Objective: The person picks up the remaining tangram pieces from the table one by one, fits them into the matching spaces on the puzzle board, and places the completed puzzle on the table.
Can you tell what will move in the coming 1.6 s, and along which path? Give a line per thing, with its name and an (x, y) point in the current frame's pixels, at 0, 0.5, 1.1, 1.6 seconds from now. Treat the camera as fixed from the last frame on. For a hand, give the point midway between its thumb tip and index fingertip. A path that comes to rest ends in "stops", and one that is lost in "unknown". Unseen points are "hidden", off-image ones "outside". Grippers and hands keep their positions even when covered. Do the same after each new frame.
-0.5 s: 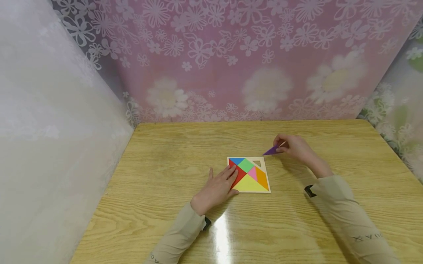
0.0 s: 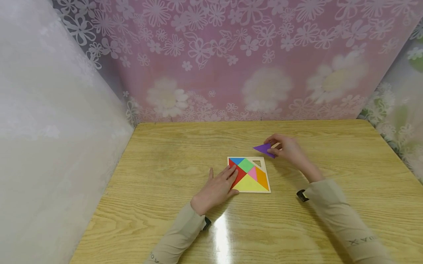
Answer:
purple triangular tangram piece: (266, 150) (259, 157) (259, 162) (258, 162)
right hand: (270, 148) (264, 155) (262, 160) (262, 160)

